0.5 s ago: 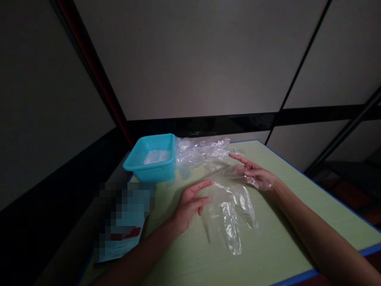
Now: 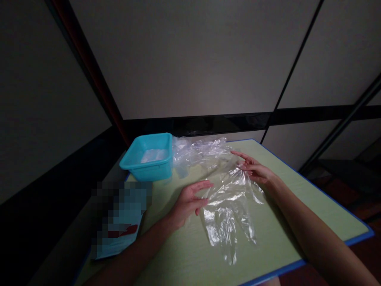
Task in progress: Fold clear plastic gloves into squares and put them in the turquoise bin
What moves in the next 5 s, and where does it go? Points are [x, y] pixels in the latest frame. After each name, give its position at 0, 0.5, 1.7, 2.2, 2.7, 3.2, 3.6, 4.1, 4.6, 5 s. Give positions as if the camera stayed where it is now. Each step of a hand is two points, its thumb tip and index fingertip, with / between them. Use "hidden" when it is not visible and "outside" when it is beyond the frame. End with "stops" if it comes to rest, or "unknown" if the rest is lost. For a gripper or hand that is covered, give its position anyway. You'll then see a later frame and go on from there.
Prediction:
left hand: [211, 201]/[212, 183] [203, 193]/[198, 178] [205, 213]/[211, 196] [200, 203]/[214, 194] [202, 205]/[207, 198] [206, 202]/[206, 185] [206, 204]/[203, 187] [207, 205]/[203, 188] [204, 204]/[202, 187] [196, 200]/[195, 185]
right hand: [242, 169]/[232, 153] [243, 173]/[239, 161] [220, 183]/[213, 170] [222, 181]/[217, 169] [217, 181]/[212, 169] [207, 193]/[204, 177] [204, 199]/[200, 182] [214, 186]/[211, 172] [231, 175]/[228, 164] [232, 175]/[231, 165]

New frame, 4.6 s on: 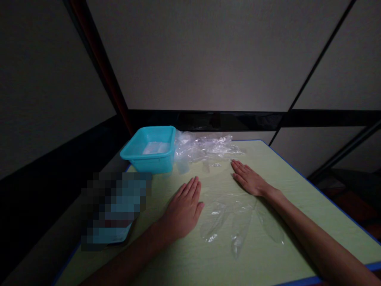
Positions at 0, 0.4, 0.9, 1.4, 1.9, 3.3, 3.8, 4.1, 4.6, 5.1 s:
clear plastic glove: [231, 202] [228, 200] [229, 203] [233, 202] [228, 205] [219, 204] [216, 200] [218, 203] stops
left hand: [202, 203]/[202, 185] [194, 198]/[195, 182] [215, 220]/[211, 195] [222, 225]/[216, 201] [214, 239]/[207, 209] [202, 249]/[201, 212] [212, 269]/[218, 220] outside/[241, 251] [215, 280]/[240, 250] [222, 282]/[243, 256]
right hand: [233, 175]/[231, 164] [235, 176]/[234, 165] [227, 181]/[226, 165] [218, 199]/[211, 182] [209, 212]/[202, 190] [232, 200]/[229, 180] [224, 198]/[225, 179] [224, 198]/[226, 179] [246, 179]/[246, 165] [225, 215]/[224, 189]

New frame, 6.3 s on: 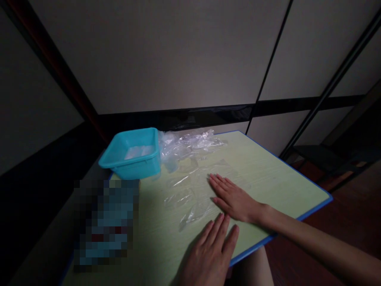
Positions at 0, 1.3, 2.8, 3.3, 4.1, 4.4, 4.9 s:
clear plastic glove: [208, 192] [215, 186] [209, 199] [205, 210] [204, 208] [207, 204] [208, 202]
left hand: [218, 259]/[237, 227] [192, 214]/[197, 220] [170, 188]/[172, 183] [174, 191]/[178, 183] [191, 205]/[181, 188] [191, 206]/[181, 188] [195, 180]/[192, 167]
right hand: [214, 200]/[208, 179] [240, 203]/[237, 205] [209, 167]/[202, 158] [205, 182]/[197, 177] [203, 199]/[197, 177] [221, 184]/[216, 167] [205, 175]/[202, 160]

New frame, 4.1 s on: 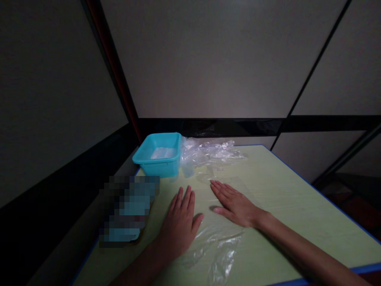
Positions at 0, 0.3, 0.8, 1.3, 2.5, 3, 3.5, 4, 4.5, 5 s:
clear plastic glove: [214, 221] [218, 218] [219, 217] [215, 216] [221, 213] [222, 211] [222, 209] stops
left hand: [201, 215]/[194, 194] [201, 215]/[194, 194] [209, 190]/[207, 176] [206, 191]/[206, 176] [206, 189]/[204, 176] [206, 189]/[204, 176] [205, 190]/[204, 176] [205, 189]/[202, 174] [203, 185]/[200, 171] [204, 184]/[200, 168]
right hand: [214, 212]/[211, 187] [235, 200]/[232, 180] [220, 187]/[219, 171] unknown

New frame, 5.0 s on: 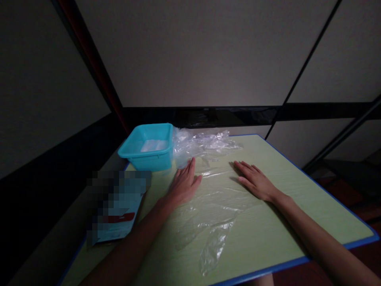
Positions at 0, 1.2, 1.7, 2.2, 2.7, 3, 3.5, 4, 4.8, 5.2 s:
left hand: [198, 176]/[194, 160] [205, 203]/[202, 180] [211, 238]/[194, 209] [216, 243]/[195, 210] [215, 244]/[196, 211] [215, 244]/[195, 211] [216, 245]/[195, 210] [217, 244]/[196, 210] [216, 244]/[194, 210] [216, 245]/[192, 211]
right hand: [238, 179]/[233, 163] [242, 173]/[238, 160] [222, 197]/[212, 179] [202, 222]/[199, 195] [223, 207]/[223, 185] [240, 197]/[239, 178] [237, 189]/[233, 169] [227, 190]/[224, 170] [235, 186]/[234, 166] [237, 184]/[236, 167]

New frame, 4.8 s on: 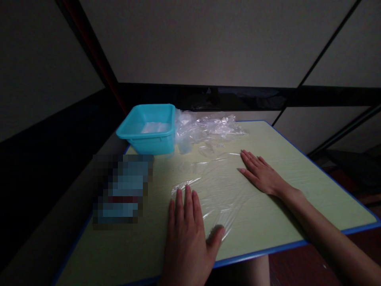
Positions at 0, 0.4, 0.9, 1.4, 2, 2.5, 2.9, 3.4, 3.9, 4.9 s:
clear plastic glove: [215, 184] [216, 184] [210, 184] [207, 184] [207, 185] stops
left hand: [219, 225]/[197, 193] [219, 225]/[196, 194] [205, 223]/[188, 190] [200, 224]/[185, 192] [199, 226]/[185, 191] [200, 226]/[183, 191] [198, 228]/[184, 190] [191, 253]/[197, 260] [193, 251]/[199, 258] [201, 181]/[204, 179]
right hand: [239, 171]/[239, 152] [242, 170]/[241, 153] [236, 171]/[238, 155] [233, 172]/[236, 156] [235, 172]/[238, 154] [240, 170]/[243, 154] [240, 170]/[242, 154] [253, 160]/[248, 149] stops

